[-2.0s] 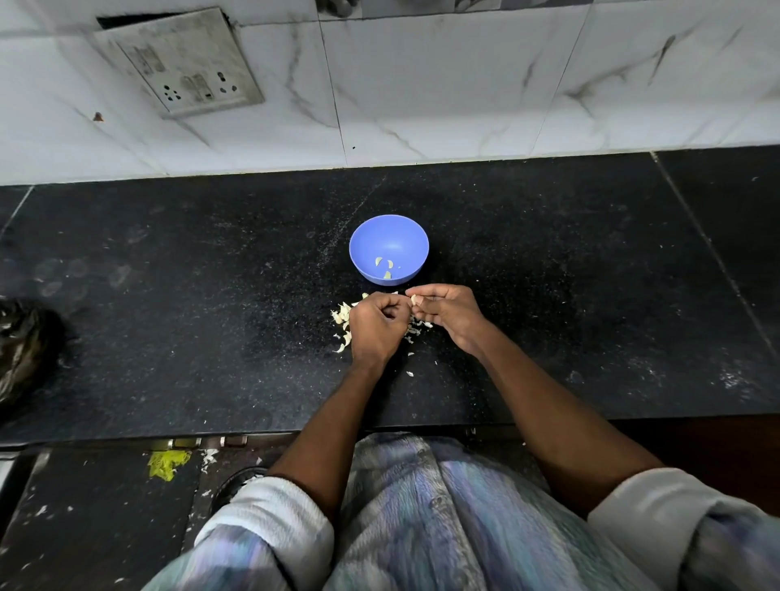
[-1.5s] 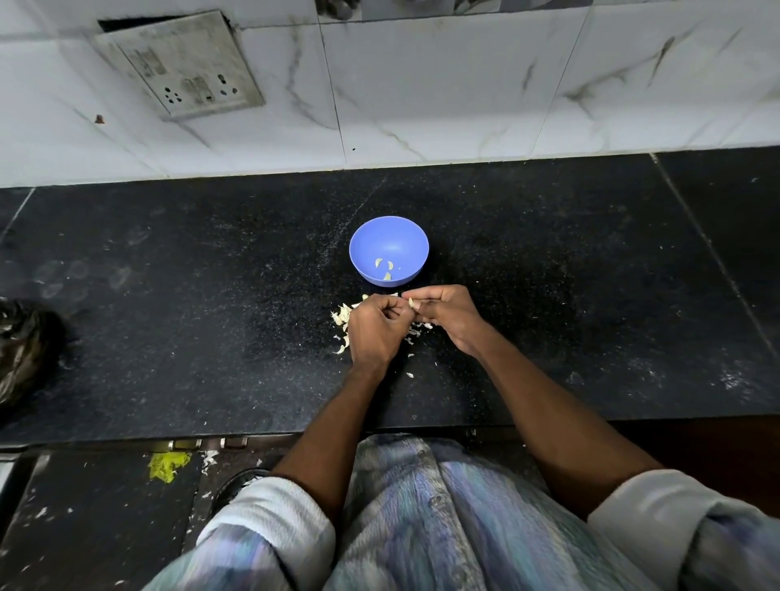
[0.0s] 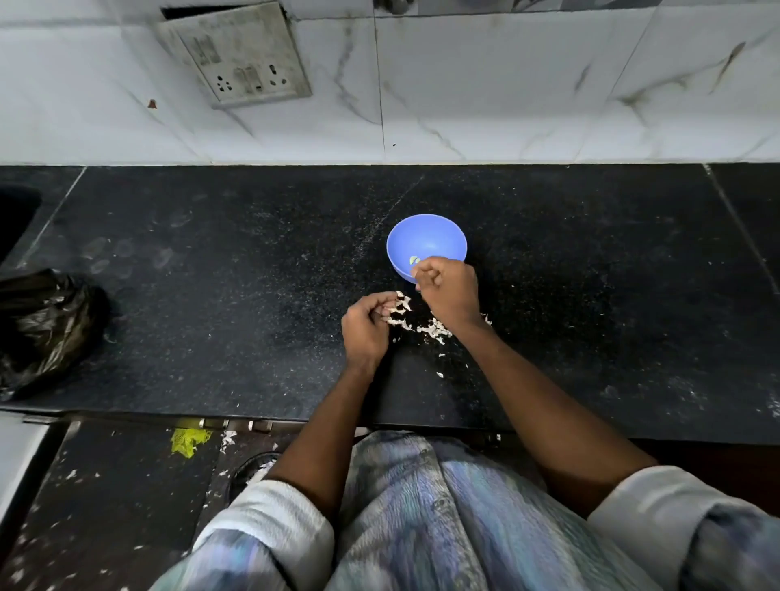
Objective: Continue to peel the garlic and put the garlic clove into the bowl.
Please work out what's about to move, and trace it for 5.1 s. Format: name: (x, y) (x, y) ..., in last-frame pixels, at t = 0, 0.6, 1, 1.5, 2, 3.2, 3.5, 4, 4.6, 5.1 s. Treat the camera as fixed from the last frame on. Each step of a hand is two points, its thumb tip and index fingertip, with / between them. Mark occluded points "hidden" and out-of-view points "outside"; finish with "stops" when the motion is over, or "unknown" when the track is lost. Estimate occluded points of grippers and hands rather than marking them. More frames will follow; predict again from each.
pale garlic clove: hidden hidden (377, 312) (391, 297) (433, 300) (460, 299) (464, 290) (442, 302) stops
left hand: (375, 320)/(394, 300) (353, 329)/(362, 309) (364, 316)/(368, 310) (389, 300)/(392, 296) (433, 304)/(430, 299) (445, 315)/(447, 304) (441, 307)/(445, 300) (438, 307)/(438, 306) (435, 311)/(436, 302) (436, 305)/(435, 299)
right hand: (419, 276)/(417, 280) (386, 314)/(381, 313) (386, 310)/(377, 308) (396, 302)/(393, 291) (437, 303)/(433, 296) (462, 303)/(456, 293) (464, 299)/(464, 285) (446, 305)/(445, 301) (449, 306)/(445, 300) (441, 305)/(441, 300)

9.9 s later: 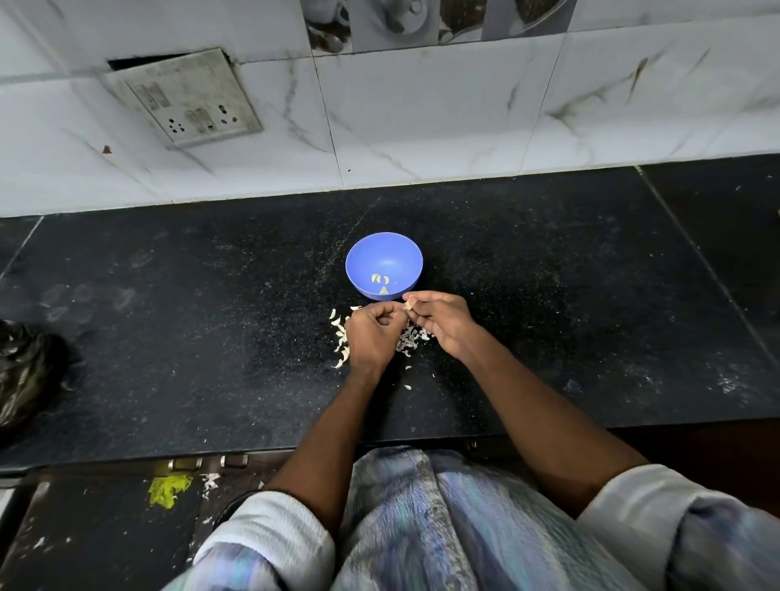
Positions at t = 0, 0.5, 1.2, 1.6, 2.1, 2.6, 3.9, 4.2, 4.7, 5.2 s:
pale garlic clove: (407, 306) (406, 307) (403, 309) (402, 310) (400, 316) (402, 321) (406, 316) (399, 317) (391, 316) (392, 319)
left hand: (402, 313)/(407, 314) (393, 312)/(395, 320) (397, 316)/(398, 311) (395, 315)/(397, 316) (394, 322)/(398, 322) (400, 330)/(400, 332) (400, 323)/(403, 327) (398, 321)/(396, 322) (387, 319)/(388, 318) (388, 321)/(389, 320)
right hand: (408, 307)/(405, 300) (407, 306)/(403, 303) (406, 313)/(402, 307) (406, 310)/(400, 304) (400, 313)/(395, 308) (398, 315)/(396, 314) (406, 312)/(400, 309) (405, 313)/(402, 310) (398, 320)/(395, 320) (400, 318)/(404, 323)

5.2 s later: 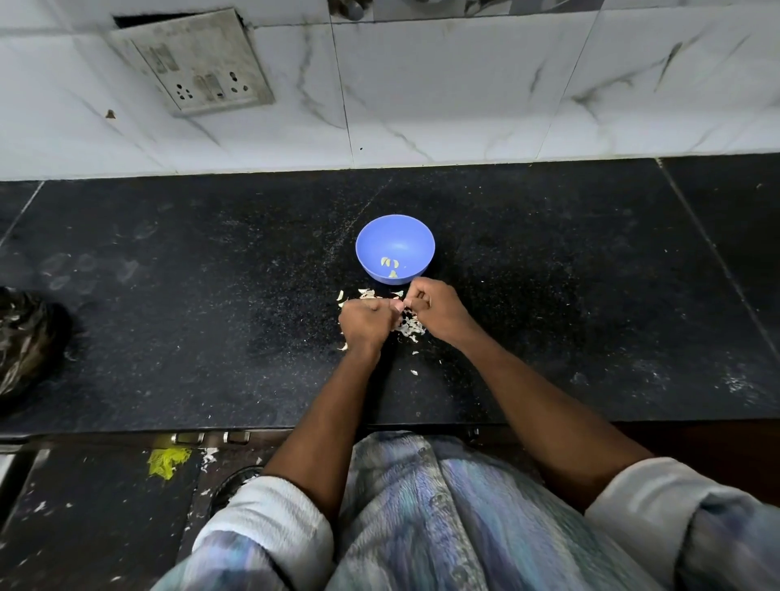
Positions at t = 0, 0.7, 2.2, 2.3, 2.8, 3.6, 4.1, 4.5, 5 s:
right hand: (409, 303)/(414, 308) (411, 298)/(414, 303) (411, 290)/(408, 294) (410, 292)/(408, 294) (413, 299)/(412, 303) (407, 295)/(401, 300) (410, 306)/(405, 303) (407, 296)/(406, 294) (412, 297)/(411, 295)

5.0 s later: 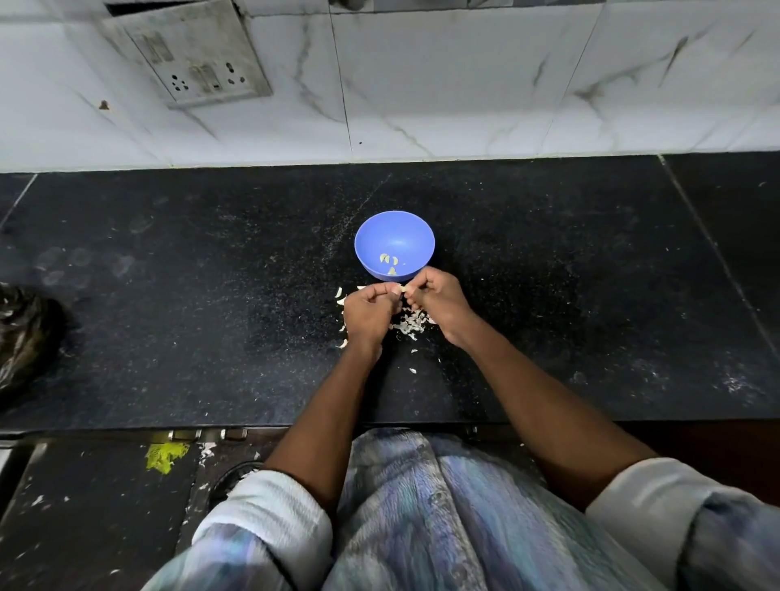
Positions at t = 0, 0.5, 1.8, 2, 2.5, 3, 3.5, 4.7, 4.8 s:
pale garlic clove: (402, 289) (407, 300) (407, 301) (409, 305) (408, 301) stops
left hand: (395, 295)/(400, 292) (392, 300)/(399, 300) (400, 303)/(406, 308) (403, 311)/(404, 315) (400, 304)/(400, 309) (397, 302)/(399, 304) (401, 293)/(402, 297) (404, 301)/(408, 305) (406, 300)/(408, 305)

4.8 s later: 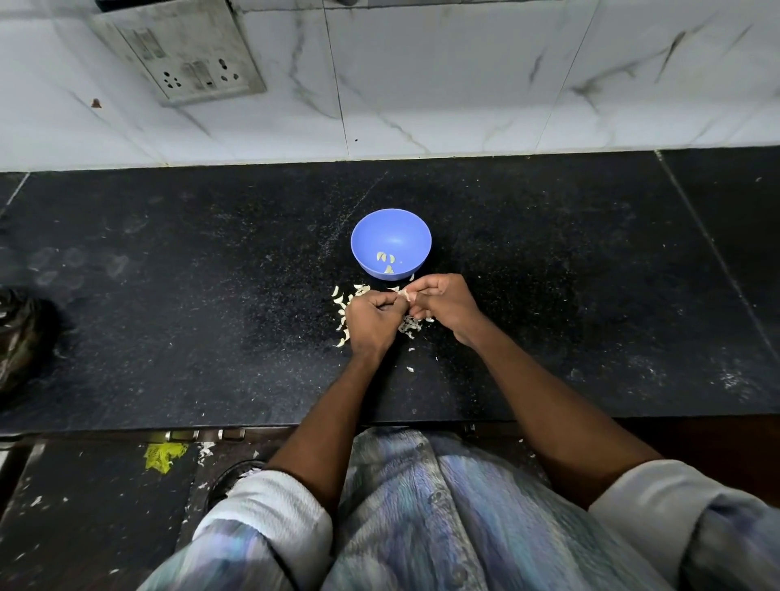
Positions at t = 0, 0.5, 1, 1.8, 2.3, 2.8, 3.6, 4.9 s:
pale garlic clove: (403, 295) (404, 289) (402, 291) (395, 262) (391, 244) stops
unpeeled garlic clove: hidden hidden hidden hidden hidden (361, 300) (374, 296) (391, 308)
left hand: (402, 299)/(404, 304) (406, 290)/(409, 298) (396, 294)/(406, 301) (368, 309)/(382, 292) (332, 312)/(338, 295) (336, 307)/(341, 296) (364, 308)/(371, 295) (387, 308)/(387, 307)
right hand: (411, 297)/(408, 296) (412, 299)/(404, 291) (411, 296)/(405, 295) (396, 271)/(395, 264) (367, 290)/(357, 290) (362, 303)/(365, 305) (375, 303)/(374, 293) (399, 315)/(396, 308)

